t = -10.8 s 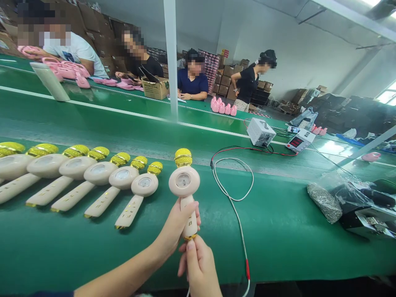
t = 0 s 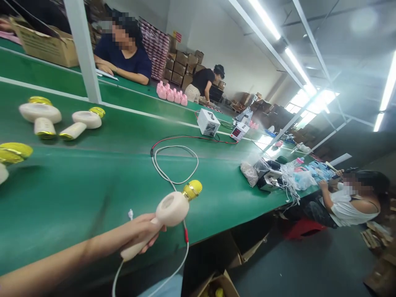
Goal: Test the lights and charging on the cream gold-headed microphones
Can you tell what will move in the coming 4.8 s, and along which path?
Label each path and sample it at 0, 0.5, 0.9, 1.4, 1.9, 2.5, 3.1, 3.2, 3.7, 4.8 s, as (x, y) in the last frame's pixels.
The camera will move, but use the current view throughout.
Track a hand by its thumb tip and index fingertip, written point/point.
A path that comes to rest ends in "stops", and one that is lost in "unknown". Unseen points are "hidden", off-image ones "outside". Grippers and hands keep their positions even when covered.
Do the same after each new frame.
cream gold-headed microphone: (166, 216) (116, 183) (103, 172) (111, 171) (115, 172) (93, 175) outside outside outside outside
cream gold-headed microphone: hidden (187, 203) (143, 175) (142, 172) (144, 171) (131, 177) outside outside outside (96, 283)
left hand: (162, 225)/(163, 231) (109, 197)/(118, 196) (106, 173)/(112, 181) (106, 181)/(120, 183) (100, 188)/(116, 189) (86, 190)/(100, 193) outside outside outside outside

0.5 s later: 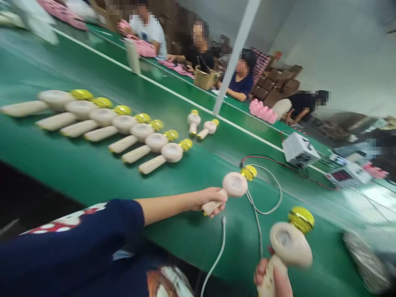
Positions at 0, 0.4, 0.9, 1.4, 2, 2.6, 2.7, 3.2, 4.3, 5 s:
cream gold-headed microphone: (230, 188) (218, 170) (224, 173) (229, 177) (218, 174) (161, 247) (160, 257) (169, 246) (173, 243) (174, 243)
cream gold-headed microphone: (287, 252) (240, 186) (242, 184) (245, 184) (238, 187) (194, 261) (196, 265) (195, 268) (205, 261) (204, 261)
left hand: (229, 201)/(226, 198) (220, 173)/(220, 180) (223, 182)/(226, 185) (223, 188)/(225, 190) (218, 187)/(217, 189) (155, 279)/(158, 272) (152, 288)/(157, 281) (161, 273)/(166, 271) (165, 267)/(169, 268) (164, 269)/(169, 269)
right hand: (266, 244)/(258, 231) (238, 190)/(232, 188) (237, 194)/(232, 193) (236, 195)/(230, 195) (231, 202)/(226, 199) (181, 290)/(175, 286) (181, 293)/(176, 288) (182, 294)/(176, 286) (188, 293)/(184, 287) (187, 294)/(184, 287)

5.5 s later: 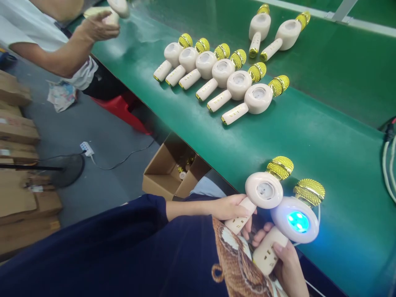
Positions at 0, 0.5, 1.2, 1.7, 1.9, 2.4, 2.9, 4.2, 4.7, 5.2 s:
cream gold-headed microphone: (260, 196) (260, 197) (257, 190) (260, 192) (261, 193) (261, 194) (262, 195) (264, 194) (288, 193) (290, 194)
cream gold-headed microphone: (292, 225) (293, 226) (287, 217) (286, 215) (292, 222) (292, 223) (293, 224) (295, 227) (333, 227) (335, 232)
left hand: (255, 216)/(253, 212) (252, 219)/(256, 214) (252, 206)/(255, 208) unknown
right hand: (274, 242)/(266, 229) (272, 243)/(266, 230) (274, 236)/(264, 221) (277, 237)/(266, 223) (276, 236)/(264, 223) (276, 236)/(264, 223) (278, 238)/(265, 225) (286, 240)/(270, 229) (354, 240)/(312, 222) (355, 242)/(313, 222)

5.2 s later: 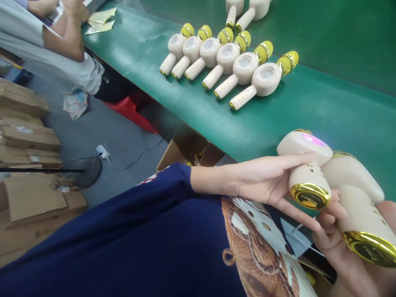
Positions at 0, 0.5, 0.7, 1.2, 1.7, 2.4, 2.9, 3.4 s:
cream gold-headed microphone: (306, 161) (281, 169) (279, 172) stops
cream gold-headed microphone: (354, 196) (315, 199) (311, 199) (310, 197) (310, 201) (312, 208) (313, 203) (312, 204)
left hand: (313, 155)/(345, 186) (274, 186)/(281, 194) (271, 193)/(275, 195) (270, 193)/(273, 193) (267, 208)/(278, 198) (264, 212)/(275, 193) (265, 207)/(274, 192) (263, 208)/(276, 196)
right hand: (377, 202)/(330, 191) (306, 211)/(287, 202) (296, 215)/(282, 205) (290, 216)/(281, 206) (284, 223)/(281, 212) (283, 240)/(280, 212) (282, 228)/(285, 202) (285, 230)/(285, 203)

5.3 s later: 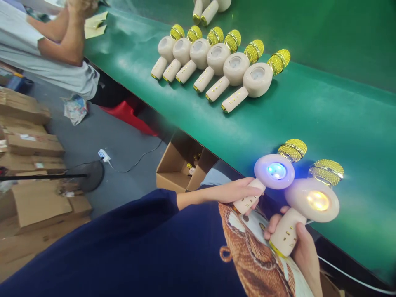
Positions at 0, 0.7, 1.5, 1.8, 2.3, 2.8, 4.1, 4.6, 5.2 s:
cream gold-headed microphone: (271, 177) (282, 170) (294, 163) (290, 159) (291, 153) (283, 144) outside (357, 124) (276, 163)
cream gold-headed microphone: (308, 205) (318, 190) (334, 191) (335, 181) (360, 174) (324, 163) (329, 174) stops
white charging cable: (346, 275) (346, 275) (346, 275) (346, 275) (346, 275) (346, 275) outside outside outside
left hand: (267, 193)/(261, 193) (268, 203)/(281, 191) (269, 203)/(290, 189) (288, 178)/(303, 182) (274, 193)/(297, 184) (282, 155)/(277, 163) (330, 140)/outside (358, 137)/(350, 155) (281, 185)/(273, 183)
right hand: (299, 222)/(283, 212) (300, 221)/(292, 197) (306, 239)/(297, 199) (347, 207)/(312, 187) (363, 213)/(318, 191) (303, 178)/(291, 186) (363, 198)/(341, 200) (336, 217)/(311, 222) (299, 188)/(306, 196)

